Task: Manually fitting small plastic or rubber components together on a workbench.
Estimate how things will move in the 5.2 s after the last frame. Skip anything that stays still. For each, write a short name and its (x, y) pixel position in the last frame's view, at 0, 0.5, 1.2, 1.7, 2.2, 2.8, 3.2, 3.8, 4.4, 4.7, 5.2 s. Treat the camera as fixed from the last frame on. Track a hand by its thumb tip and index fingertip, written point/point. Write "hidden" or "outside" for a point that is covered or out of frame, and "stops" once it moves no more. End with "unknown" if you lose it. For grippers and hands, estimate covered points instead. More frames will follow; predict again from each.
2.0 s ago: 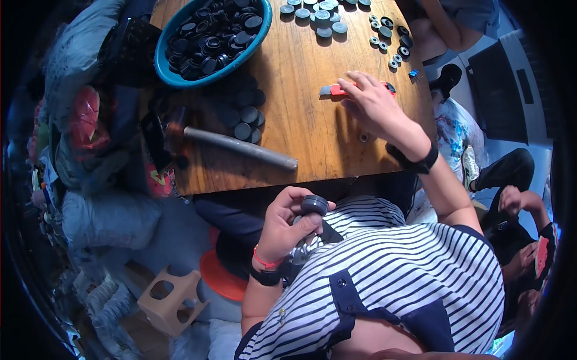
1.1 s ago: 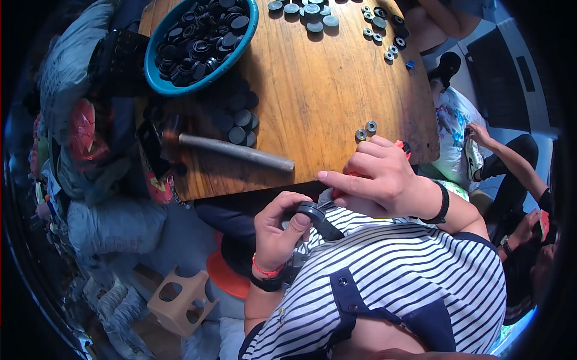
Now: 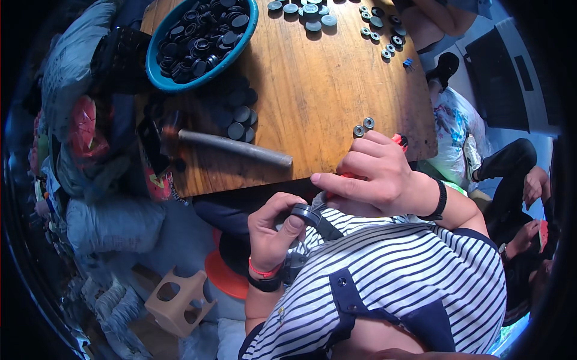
red utility knife: (361, 169) (357, 176) (357, 181) (352, 164) (353, 98) stops
black round plastic wheel: (306, 215) (290, 210) (269, 201) (291, 208) (303, 189) (305, 179) (299, 184) (306, 178) (303, 187) (308, 191) (351, 168)
black round plastic wheel: hidden (285, 238) (276, 230) (286, 236) (285, 220) (285, 204) (281, 211) (290, 205) (281, 208) hidden hidden
left hand: (302, 219)/(304, 206) (276, 217)/(284, 196) (263, 209)/(273, 188) (280, 210)/(288, 190) (300, 199)/(294, 182) (309, 192)/(296, 170) (312, 196)/(276, 168) (319, 195)/(304, 169) (319, 202)/(293, 179) (304, 203)/(312, 189) (361, 182)/(351, 143)
right hand: (334, 201)/(318, 180) (333, 210)/(324, 195) (329, 213)/(319, 199) (321, 194)/(311, 174) (328, 132)/(318, 114) (321, 190)/(313, 166) (356, 151)/(333, 157) (316, 186)/(320, 174) (349, 159)/(328, 158) (317, 198)/(304, 177) (346, 132)/(308, 152)

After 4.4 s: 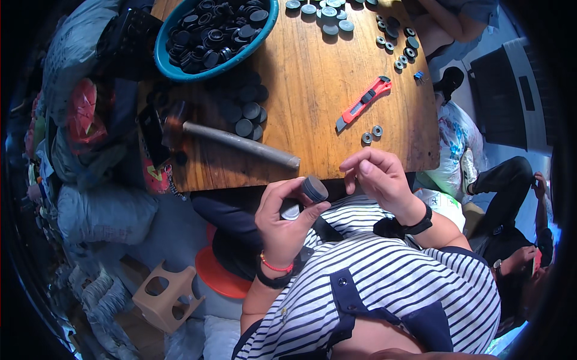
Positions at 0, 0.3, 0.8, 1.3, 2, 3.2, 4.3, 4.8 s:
black round plastic wheel: (313, 190) (319, 194) (361, 174) hidden hidden hidden hidden hidden
black round plastic wheel: (252, 110) (252, 110) (252, 110) hidden hidden hidden (294, 161) (331, 204)
white plastic sack: (440, 207) (440, 207) (440, 207) (440, 207) (446, 237) (459, 200) stops
left hand: (327, 206)/(303, 181) (315, 206)/(321, 193) (370, 189)/(364, 150) (361, 183)/(364, 169) (350, 195)/(355, 186) (297, 167)/(288, 151) (294, 175)/(284, 159) (325, 208)/(321, 192)
right hand: (361, 165)/(339, 163) (328, 202)/(316, 180) (358, 139)/(319, 155) (433, 277)/(432, 279) (410, 239)/(408, 238) (271, 123)/(260, 113) (307, 170)/(294, 147) (339, 206)/(335, 192)

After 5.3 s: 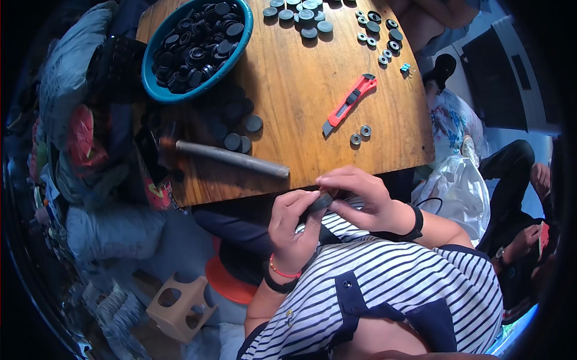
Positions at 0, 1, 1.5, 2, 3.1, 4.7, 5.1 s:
black round plastic wheel: (319, 203) (314, 186) (305, 195) (302, 188) hidden (275, 217) (260, 216)
black round plastic wheel: (253, 123) (253, 123) (253, 123) (253, 123) (286, 186) (287, 190) hidden
left hand: (323, 206)/(313, 191) (316, 201)/(300, 176) (308, 210)/(283, 181) (306, 204)/(290, 181) (280, 199)/(285, 182) (297, 204)/(276, 179) (242, 213)/(255, 193)
right hand: (331, 203)/(325, 190) (326, 195)/(327, 183) (351, 189)/(330, 171) (314, 201)/(309, 183) (299, 203)/(278, 171) (349, 151)/(318, 156) (254, 152)/(251, 135)

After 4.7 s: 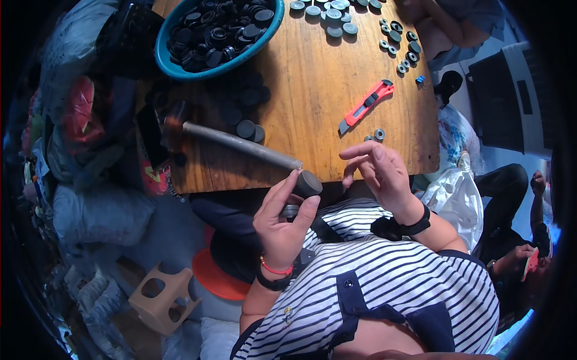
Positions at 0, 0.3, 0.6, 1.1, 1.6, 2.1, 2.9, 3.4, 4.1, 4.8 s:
black round plastic wheel: (289, 211) (272, 210) (276, 204) (286, 210) (297, 217) (300, 214) hidden hidden hidden hidden
black round plastic wheel: (307, 184) hidden hidden hidden (300, 209) (304, 209) hidden hidden hidden hidden
black round plastic wheel: (246, 129) (246, 129) (274, 147) (335, 191) (323, 191) (336, 197) hidden hidden hidden hidden
black round plastic wheel: (258, 133) (258, 133) (258, 133) (258, 133) (258, 133) (258, 133) (296, 167) (329, 196) (332, 199) hidden
left hand: (312, 200)/(293, 172) (254, 205)/(268, 186) (271, 193)/(275, 183) (325, 199)/(328, 190) (331, 208)/(313, 178) (328, 215)/(326, 188) (288, 190)/(294, 183) (327, 206)/(322, 185) (330, 205)/(322, 191) (323, 162)/(318, 154)
right hand: (372, 152)/(338, 153) (270, 142)/(268, 125) (259, 130)/(266, 116) (342, 184)/(324, 179) (374, 168)/(345, 166) (340, 210)/(329, 189) (270, 141)/(254, 132) (339, 204)/(337, 177) (333, 209)/(337, 186) (327, 164)/(316, 145)

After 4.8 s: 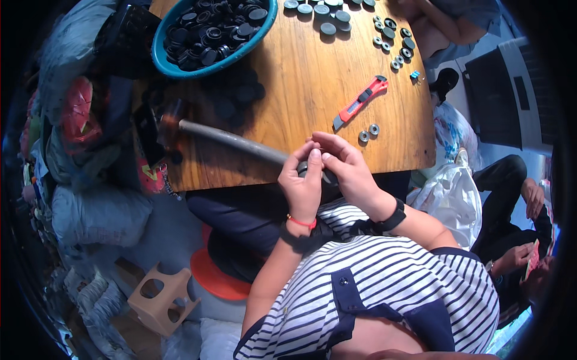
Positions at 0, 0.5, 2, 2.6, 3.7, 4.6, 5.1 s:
black round plastic wheel: hidden hidden (310, 177) (310, 183) (269, 176) (289, 195) (304, 209)
left hand: (319, 156)/(314, 148) (337, 191)/(337, 166) (314, 190)/(299, 168) (317, 196)/(297, 171) (274, 162)/(274, 150) (330, 207)/(326, 192) (321, 198)/(316, 185)
right hand: (322, 158)/(312, 140) (344, 129)/(312, 126) (323, 189)/(325, 171) (353, 170)/(334, 167) (297, 135)/(287, 123) (343, 204)/(340, 186) (330, 202)/(327, 179)

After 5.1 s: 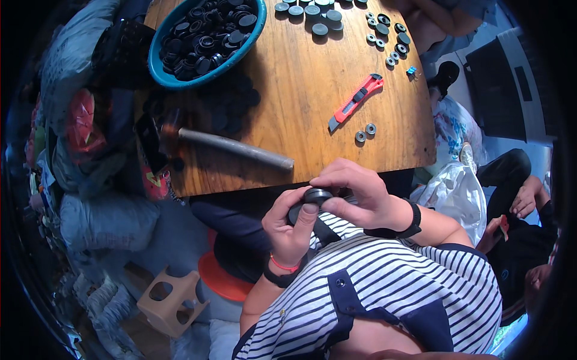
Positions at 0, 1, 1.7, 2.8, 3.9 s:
black round plastic wheel: (298, 214) (305, 211) (286, 208) hidden hidden
black round plastic wheel: (317, 197) (323, 195) (299, 188) hidden hidden
white plastic sack: (454, 194) (454, 194) (454, 194) (447, 216) (440, 194)
left hand: (314, 203)/(309, 190) (317, 210)/(312, 185) (310, 201)/(286, 177) (341, 185)/(337, 173) (316, 196)/(308, 180)
right hand: (322, 206)/(317, 184) (335, 199)/(317, 170) (359, 165)/(324, 157) (460, 213)/(459, 215) (328, 200)/(322, 177)

